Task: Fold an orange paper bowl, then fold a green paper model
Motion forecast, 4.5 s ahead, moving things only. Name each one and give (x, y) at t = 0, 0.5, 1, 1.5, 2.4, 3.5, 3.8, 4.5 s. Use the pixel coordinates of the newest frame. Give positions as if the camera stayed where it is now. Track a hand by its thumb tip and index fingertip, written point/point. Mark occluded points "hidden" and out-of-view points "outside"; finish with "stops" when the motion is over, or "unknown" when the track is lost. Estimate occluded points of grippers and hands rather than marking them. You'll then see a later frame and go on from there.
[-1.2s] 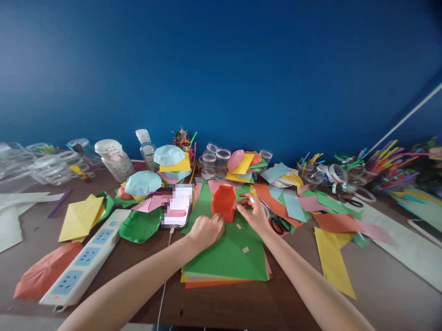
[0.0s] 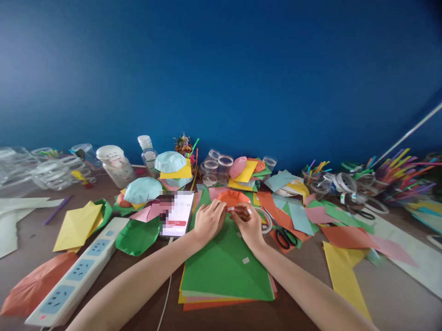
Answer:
left hand: (223, 209)/(226, 206) (227, 216)/(228, 213) (229, 220)/(229, 217) stops
right hand: (233, 211)/(236, 207) (233, 218)/(232, 211) stops

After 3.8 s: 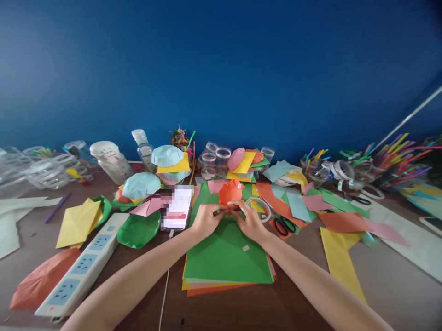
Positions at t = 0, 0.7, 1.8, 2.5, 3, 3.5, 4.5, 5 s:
left hand: (228, 210)/(231, 208) (228, 212)/(231, 206) (230, 212)/(231, 207) (227, 214)/(230, 209) (228, 220)/(233, 219) (225, 211)/(225, 204) (225, 215)/(223, 214) (220, 215)/(224, 215)
right hand: (234, 211)/(228, 203) (233, 211)/(230, 203) (234, 211)/(230, 204) (233, 212)/(229, 204) (238, 205)/(238, 197) (235, 208)/(236, 202) (233, 217)/(224, 209) (231, 216)/(225, 210)

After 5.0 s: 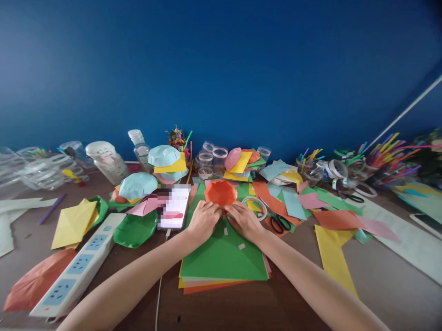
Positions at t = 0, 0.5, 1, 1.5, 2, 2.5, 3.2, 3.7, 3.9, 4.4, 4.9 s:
orange paper bowl: (221, 194) (221, 198) (221, 199) (223, 202) (223, 203) (222, 204) (222, 204) (220, 200) (221, 202) (221, 203) (218, 197)
left hand: (216, 214)/(220, 214) (219, 215)/(219, 214) (218, 214)/(218, 214) (218, 215)/(217, 219) (219, 227)/(223, 220) (220, 226)/(223, 220) (221, 226)/(224, 216) (221, 228)/(222, 222) (223, 225)/(221, 224) (219, 219)/(220, 213) (225, 215)/(226, 207)
right hand: (228, 215)/(222, 209) (228, 213)/(221, 209) (229, 212)/(222, 206) (229, 211)/(225, 210) (228, 211)/(224, 208) (227, 211)/(223, 208) (231, 211)/(228, 209) (235, 209)/(228, 205) (245, 199)/(243, 190) (239, 201)/(238, 193) (231, 206)/(233, 197)

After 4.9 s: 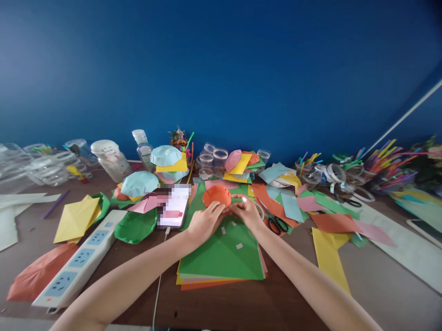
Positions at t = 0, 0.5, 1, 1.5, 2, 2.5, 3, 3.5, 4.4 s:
left hand: (223, 215)/(225, 207) (221, 211)/(223, 202) (223, 211)/(222, 210) (221, 214)/(221, 213) (221, 214)/(221, 213) (222, 216)/(220, 214) (222, 216)/(220, 215) (222, 216)/(221, 214) (221, 214)/(216, 218)
right hand: (229, 206)/(232, 198) (228, 210)/(231, 197) (228, 211)/(227, 202) stops

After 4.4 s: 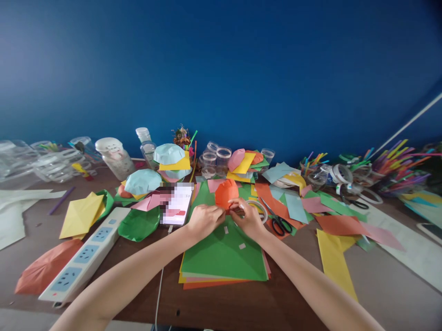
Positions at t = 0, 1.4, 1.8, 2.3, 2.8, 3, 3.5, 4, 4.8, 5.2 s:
orange paper bowl: (227, 195) (222, 196) (225, 195) (229, 195) (233, 195) (233, 197) (232, 197) (232, 199) stops
left hand: (224, 213)/(219, 217) (219, 211)/(221, 212) (220, 215)/(222, 214) (220, 215)/(221, 214) (224, 212)/(221, 212) (222, 211)/(219, 214) (222, 212)/(221, 212) (218, 218)/(218, 219) stops

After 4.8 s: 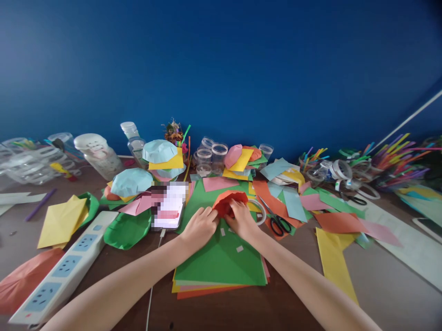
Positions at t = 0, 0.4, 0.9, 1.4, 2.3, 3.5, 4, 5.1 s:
left hand: (213, 221)/(214, 223) (214, 222)/(214, 226) (213, 223)/(214, 226) (215, 223)/(216, 225) (216, 225)/(218, 224) (215, 215)/(218, 215) (214, 214)/(218, 214) (214, 210)/(219, 210)

